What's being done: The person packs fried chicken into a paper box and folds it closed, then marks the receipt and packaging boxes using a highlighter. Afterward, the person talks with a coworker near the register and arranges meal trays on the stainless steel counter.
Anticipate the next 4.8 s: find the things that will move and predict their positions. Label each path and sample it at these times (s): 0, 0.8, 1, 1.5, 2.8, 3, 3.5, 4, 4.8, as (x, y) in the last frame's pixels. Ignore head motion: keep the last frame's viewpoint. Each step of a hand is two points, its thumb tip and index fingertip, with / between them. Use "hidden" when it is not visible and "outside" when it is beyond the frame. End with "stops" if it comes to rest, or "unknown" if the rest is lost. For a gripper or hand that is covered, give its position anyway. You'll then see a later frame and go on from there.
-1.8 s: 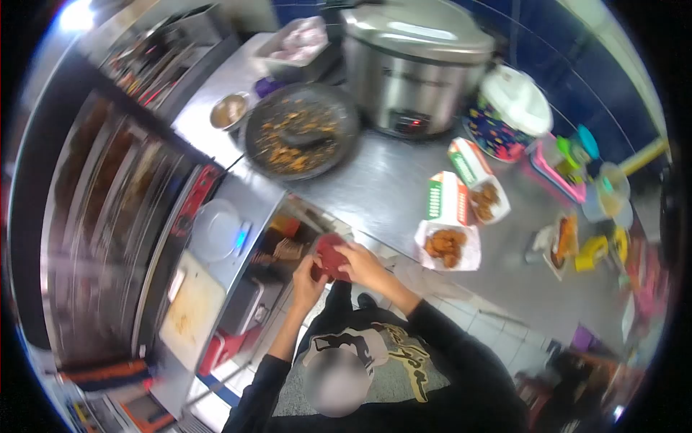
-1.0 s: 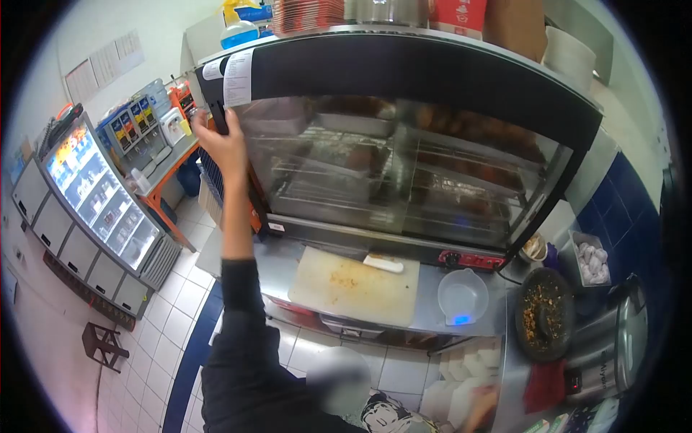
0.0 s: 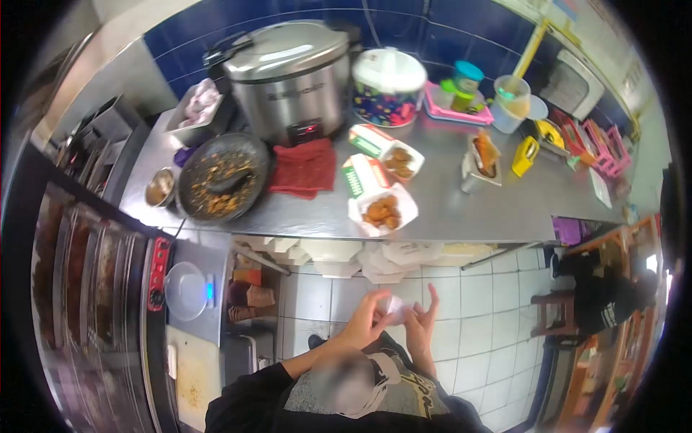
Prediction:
white paper receipt: (396, 310) (424, 184) (415, 183) (407, 188) (544, 199) (565, 187) (548, 185) (541, 171) (541, 172)
paper fried chicken box: (376, 197) (379, 186) (377, 182) (376, 177) (524, 211) (528, 197) (533, 183) (536, 182) (530, 185)
left hand: (388, 318)/(390, 300) (394, 213)/(392, 205) (397, 217)/(396, 197) (391, 202)/(394, 185) (542, 220)/(540, 212) (540, 194)/(538, 187) (540, 188)/(536, 176) (539, 153)/(531, 136) (519, 176)/(510, 176)
right hand: (407, 310)/(430, 286) (412, 198)/(413, 196) (408, 201)/(406, 194) (398, 208)/(397, 205) (544, 213)/(543, 211) (564, 185)/(563, 179) (548, 187)/(546, 176) (544, 180)/(540, 167) (535, 187)/(531, 175)

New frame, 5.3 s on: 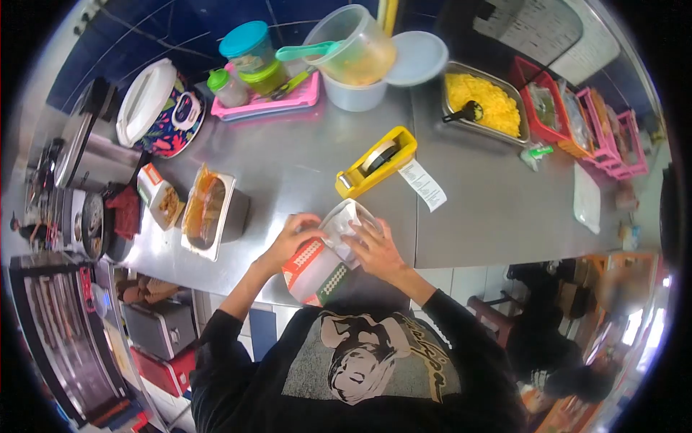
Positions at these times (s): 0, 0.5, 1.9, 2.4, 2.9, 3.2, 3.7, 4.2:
paper fried chicken box: (329, 253) (348, 261) (366, 250) (364, 256) (373, 278) (365, 296) (343, 297) (329, 306)
left hand: (314, 248)/(322, 231) (330, 257)/(341, 250) (363, 243)/(359, 223) (364, 249)/(357, 227) (366, 278)/(356, 258) (357, 292)/(344, 274) (328, 280)/(325, 275) (314, 292)/(307, 288)
right hand: (358, 252)/(346, 238) (369, 292)/(359, 278) (373, 266)/(395, 230) (383, 256)/(387, 239) (376, 274)/(382, 256) (371, 288)/(374, 275) (366, 212)/(383, 196) (373, 195)/(381, 186)

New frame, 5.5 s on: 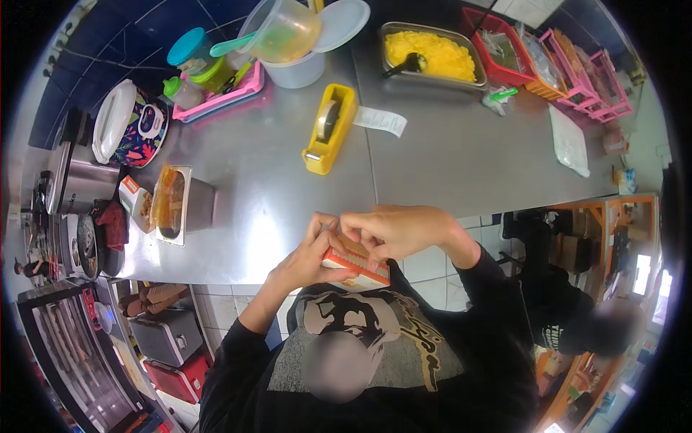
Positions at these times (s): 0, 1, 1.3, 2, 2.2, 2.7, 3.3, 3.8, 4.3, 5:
paper fried chicken box: (355, 264) (414, 247) (343, 212) (374, 181) (374, 181) (383, 186) (402, 183) (405, 183) (403, 183) hidden
green highlighter: (504, 94) (504, 94) (498, 96) (418, 186) (469, 156) (399, 173) (413, 164) (410, 176) (412, 174) (414, 169)
green highlighter cap: hidden hidden hidden (405, 199) (394, 228) (357, 204) (370, 195) (368, 196) (369, 195) hidden
left hand: (352, 273)/(343, 246) (421, 259)/(431, 234) (345, 213)/(335, 211) (415, 203)/(395, 189) (407, 232)/(394, 227) (382, 202)/(359, 191) (390, 190)/(375, 190) stops
right hand: (371, 252)/(359, 234) (410, 232)/(396, 225) (503, 89)/(506, 85) (415, 185)/(412, 187) (474, 148)/(463, 152) (388, 175)/(391, 165) (399, 167)/(405, 159) (392, 179)/(399, 175) (393, 176)/(401, 175) (396, 170)/(405, 168)

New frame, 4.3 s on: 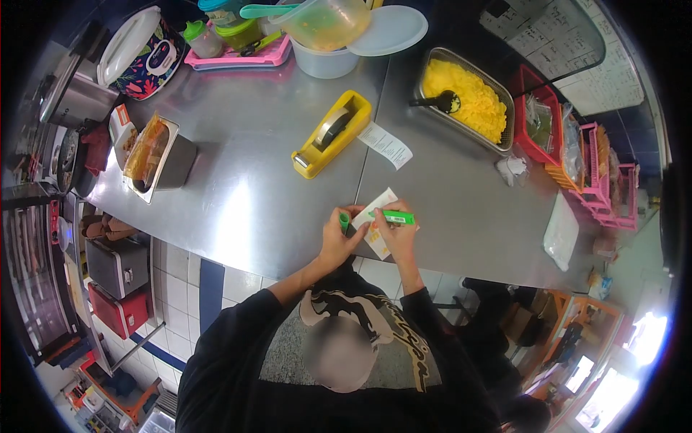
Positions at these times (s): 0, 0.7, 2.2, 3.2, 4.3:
paper fried chicken box: (382, 223) hidden hidden (489, 201) (489, 201)
green highlighter: (395, 216) (399, 214) (408, 213) (474, 241) (431, 150)
green highlighter cap: (344, 221) hidden hidden (390, 189) (383, 156)
right hand: (376, 211)/(384, 214) (381, 208)/(390, 209) (388, 205)/(394, 207) (464, 232)/(468, 232) (419, 154)/(424, 150)

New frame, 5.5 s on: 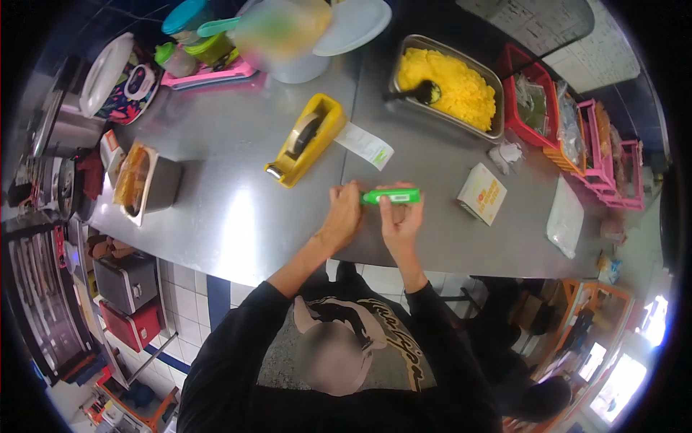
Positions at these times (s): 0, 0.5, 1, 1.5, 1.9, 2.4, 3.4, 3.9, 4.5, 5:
paper fried chicken box: (112, 156) (112, 156) (112, 156) (110, 163) (152, 182) (205, 242) (232, 249) (234, 259) (227, 266) (219, 263)
green highlighter: (393, 196) (331, 223) (455, 184) stops
green highlighter cap: (365, 198) (290, 241) hidden hidden hidden hidden hidden hidden hidden hidden
steel sauce pan with plastic bag: (142, 183) (142, 183) (147, 174) (150, 99) stops
left hand: (362, 205)/(365, 191) (287, 254)/(274, 237) (156, 191)/(141, 182) (110, 144)/(95, 154) (125, 193)/(129, 190) (180, 266)/(169, 246) (209, 244)/(207, 229) (211, 247)/(211, 236) (211, 249)/(216, 236) (204, 242)/(205, 239)
right hand: (389, 197)/(400, 186) (309, 234)/(310, 227) (392, 217)/(391, 214) (299, 235)/(293, 236) (168, 224)/(170, 204) (206, 278)/(195, 270) (241, 253)/(243, 226) (230, 251)/(238, 236) (240, 239)/(246, 226) (287, 154)/(286, 162)

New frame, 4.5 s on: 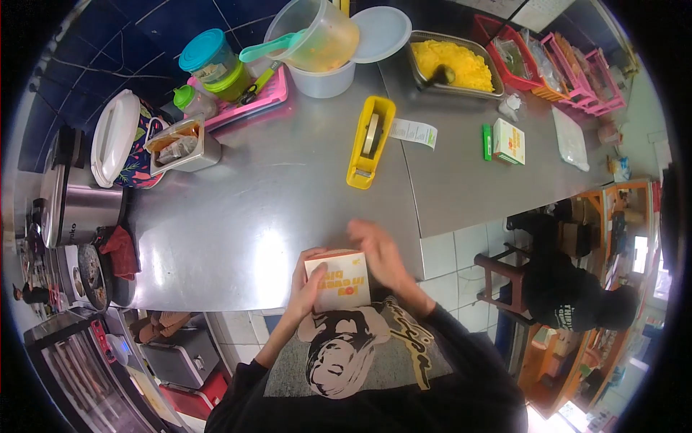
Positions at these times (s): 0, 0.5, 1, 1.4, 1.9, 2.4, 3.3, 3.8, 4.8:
paper fried chicken box: (337, 280) (330, 280) (322, 282) (344, 287) (436, 281) (438, 218) (507, 174) stops
green highlighter: (487, 143) (487, 143) (487, 143) (487, 143) (487, 143) (485, 133) (477, 182) (443, 115) (446, 124)
green highlighter cap: hidden hidden hidden hidden hidden hidden (474, 199) (419, 141) (419, 143)
left hand: (325, 265)/(323, 253) (315, 261)/(311, 260) (309, 266)/(300, 259) (338, 293)/(328, 272) (438, 291)/(440, 269) (445, 206)/(437, 199) (483, 204)/(472, 204) (434, 142)/(419, 134) (433, 150)/(416, 132)
right hand: (360, 240)/(355, 229) (371, 151)/(366, 162) (363, 184)/(365, 190) (377, 265)/(373, 261) (448, 273)/(432, 244) (483, 141)/(486, 135) (486, 176)/(482, 176) (442, 116)/(443, 114) (444, 122)/(447, 121)

